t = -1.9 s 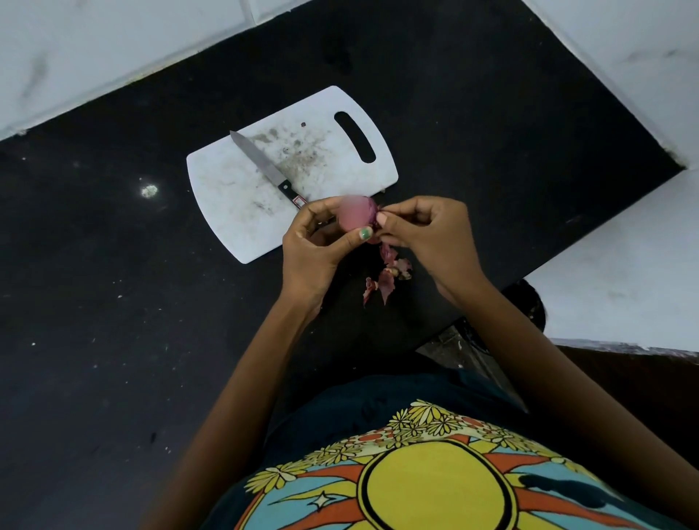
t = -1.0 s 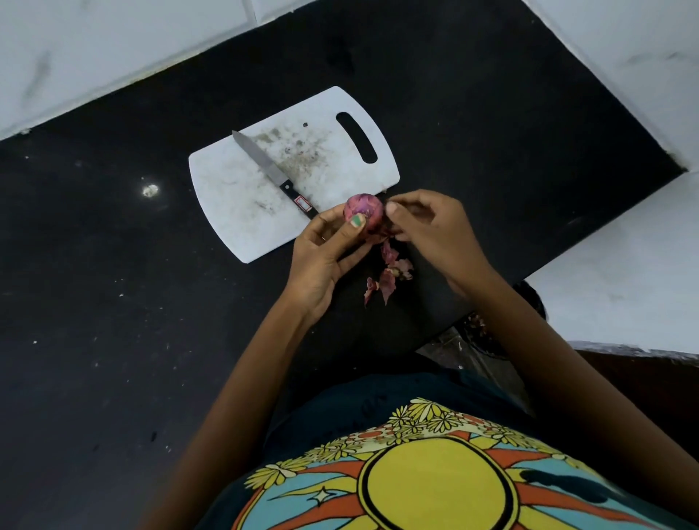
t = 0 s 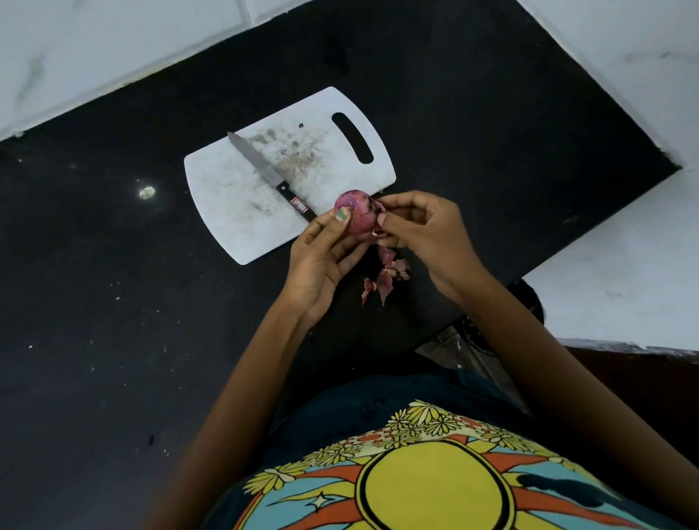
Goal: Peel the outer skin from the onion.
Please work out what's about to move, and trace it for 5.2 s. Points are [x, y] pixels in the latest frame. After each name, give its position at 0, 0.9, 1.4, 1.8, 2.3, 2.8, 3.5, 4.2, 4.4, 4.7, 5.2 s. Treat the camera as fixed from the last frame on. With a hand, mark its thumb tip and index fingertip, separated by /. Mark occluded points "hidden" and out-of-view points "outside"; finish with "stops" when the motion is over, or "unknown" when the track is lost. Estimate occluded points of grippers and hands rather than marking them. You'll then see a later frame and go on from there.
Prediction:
small red onion: [356, 211] [361, 220] [359, 218] [362, 221] [362, 220] [361, 221] [359, 215] [366, 226] stops
left hand: [347, 215]/[355, 211] [353, 214]/[364, 205] [352, 212]/[363, 198] [354, 217]/[363, 201] [355, 217]/[360, 199] [360, 219]/[362, 197] [357, 216]/[355, 199] [364, 224]/[371, 199] [372, 230]/[371, 198] [369, 234]/[371, 201] [368, 236]/[367, 203]
right hand: [379, 218]/[377, 206] [363, 218]/[369, 204] [368, 220]/[372, 208] [381, 223]/[378, 212] [380, 225]/[381, 212] [372, 225]/[381, 212] [375, 213]/[379, 213] [374, 213]/[375, 207] [374, 223]/[377, 210] [394, 216]/[389, 212] [420, 225]/[423, 221]

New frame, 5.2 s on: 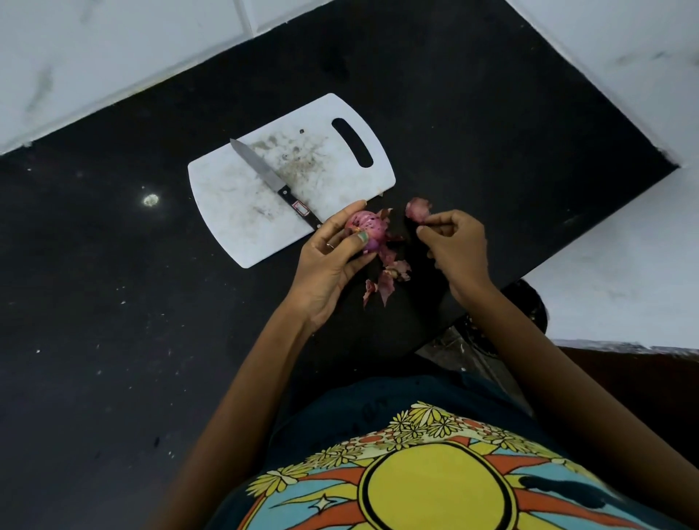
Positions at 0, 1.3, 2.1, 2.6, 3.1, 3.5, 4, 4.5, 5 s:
small red onion: [366, 231] [366, 233] [365, 224] [363, 220] [363, 222] [357, 218] [355, 214] [364, 223] [366, 234]
left hand: [368, 237]/[367, 205] [370, 243]/[369, 212] [357, 225]/[360, 210] [359, 226]/[361, 205] [356, 229]/[360, 207] [354, 229]/[354, 207] [341, 215]/[370, 214] [364, 228]/[362, 200] [369, 236]/[371, 206]
right hand: [420, 227]/[422, 222] [377, 239]/[377, 220] [391, 214]/[391, 217] [367, 224]/[373, 208] [371, 227]/[372, 209] [366, 218]/[375, 216] [399, 218]/[401, 225] [371, 218]/[373, 205] [377, 232]/[381, 225]

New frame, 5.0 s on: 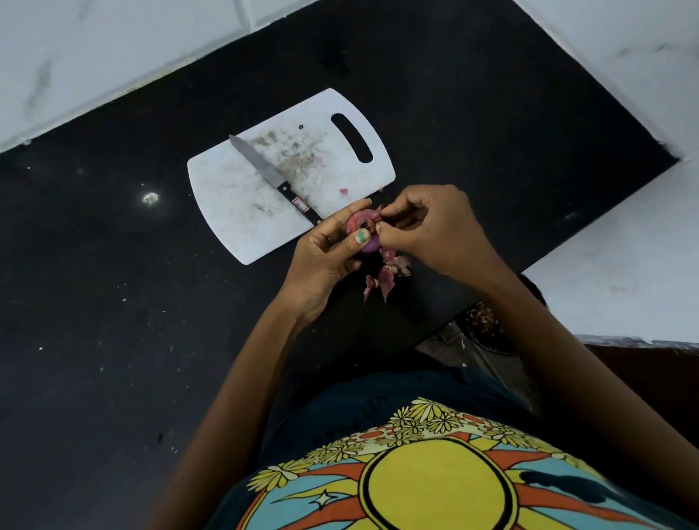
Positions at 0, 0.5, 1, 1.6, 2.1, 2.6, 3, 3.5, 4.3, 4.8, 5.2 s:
left hand: [369, 231]/[371, 201] [361, 224]/[361, 196] [365, 221]/[360, 195] [367, 228]/[358, 197] [362, 227]/[363, 195] [354, 227]/[367, 201] [360, 224]/[363, 195] [353, 216]/[356, 193] [365, 224]/[368, 201] [363, 227]/[359, 199] [368, 231]/[368, 197]
right hand: [377, 227]/[381, 221] [371, 215]/[370, 205] [381, 204]/[374, 200] [380, 212]/[378, 215] [395, 203]/[395, 202] [397, 209]/[388, 204] [369, 220]/[373, 207] [365, 213]/[371, 204] [386, 196]/[379, 205] [376, 222]/[381, 210] [386, 213]/[385, 212]

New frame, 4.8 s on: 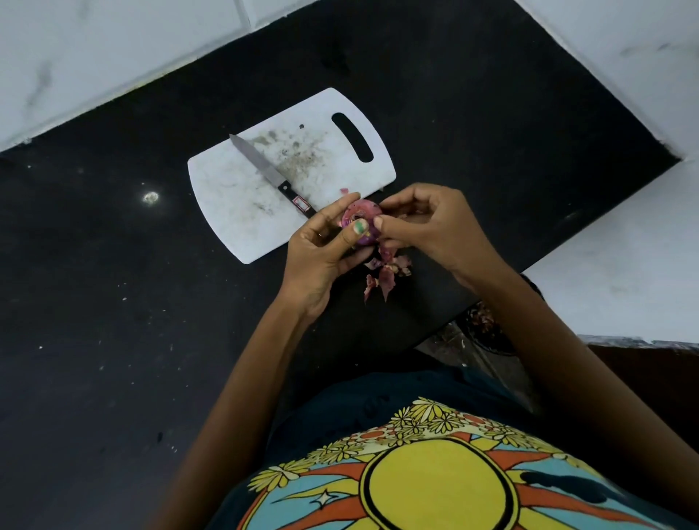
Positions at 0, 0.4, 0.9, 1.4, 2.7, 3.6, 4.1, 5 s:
small red onion: [363, 221] [367, 222] [368, 225] [363, 223] [368, 235] [362, 233] [359, 235] [361, 226]
left hand: [364, 226]/[360, 198] [369, 230]/[368, 196] [370, 231]/[370, 199] [365, 224]/[366, 197] [369, 233]/[371, 211] [364, 228]/[368, 206] [362, 228]/[366, 210] [356, 223]/[362, 203]
right hand: [376, 221]/[381, 209] [387, 212]/[386, 211] [382, 221]/[387, 219] [379, 216]/[375, 208] [380, 226]/[377, 222] [378, 230]/[378, 228] [377, 231]/[374, 225] [371, 218]/[372, 210]

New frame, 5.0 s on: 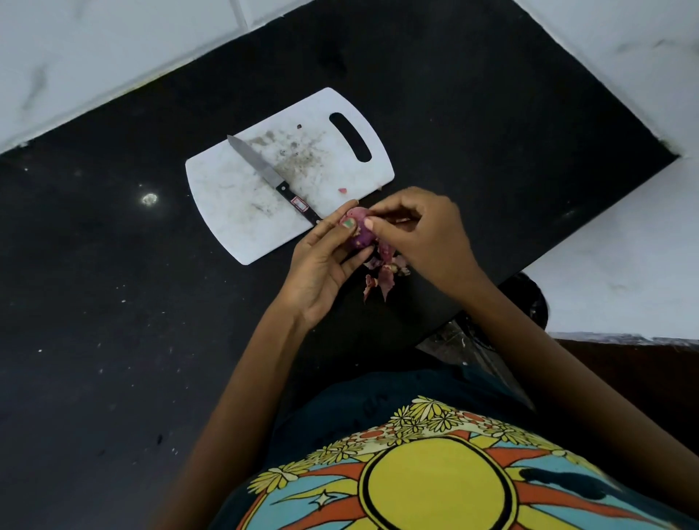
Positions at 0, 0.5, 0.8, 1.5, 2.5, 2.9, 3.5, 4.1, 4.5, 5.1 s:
left hand: [355, 223]/[361, 203] [348, 226]/[359, 201] [353, 225]/[362, 196] [348, 226]/[361, 197] [372, 245]/[366, 203] [371, 244]/[368, 199] [371, 235]/[368, 198] [367, 230]/[368, 202] [365, 232]/[362, 205] [368, 227]/[361, 195]
right hand: [370, 218]/[370, 210] [401, 224]/[383, 217] [361, 227]/[364, 207] [371, 223]/[373, 215] [373, 231]/[378, 214] [385, 221]/[384, 213] [371, 222]/[376, 206] [379, 211]/[374, 203] [375, 218]/[369, 207] [386, 210]/[383, 208]

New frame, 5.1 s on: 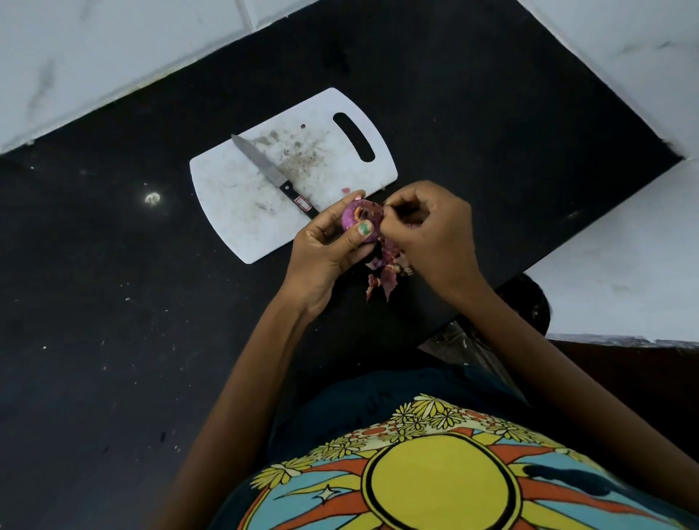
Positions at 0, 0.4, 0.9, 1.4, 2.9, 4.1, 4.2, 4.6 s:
small red onion: [363, 220] [368, 223] [364, 226] [362, 228] [361, 229] [349, 243] [345, 243] [353, 243]
left hand: [371, 226]/[365, 194] [360, 229]/[367, 199] [368, 236]/[367, 196] [368, 235]/[372, 202] [357, 213]/[375, 212] [336, 236]/[369, 221] [332, 237]/[368, 222] [342, 224]/[360, 223]
right hand: [389, 210]/[387, 208] [402, 220]/[401, 222] [389, 204]/[382, 198] [373, 227]/[371, 213] [366, 225]/[367, 206] [389, 222]/[392, 224] [400, 214]/[402, 216] [374, 223]/[373, 219]

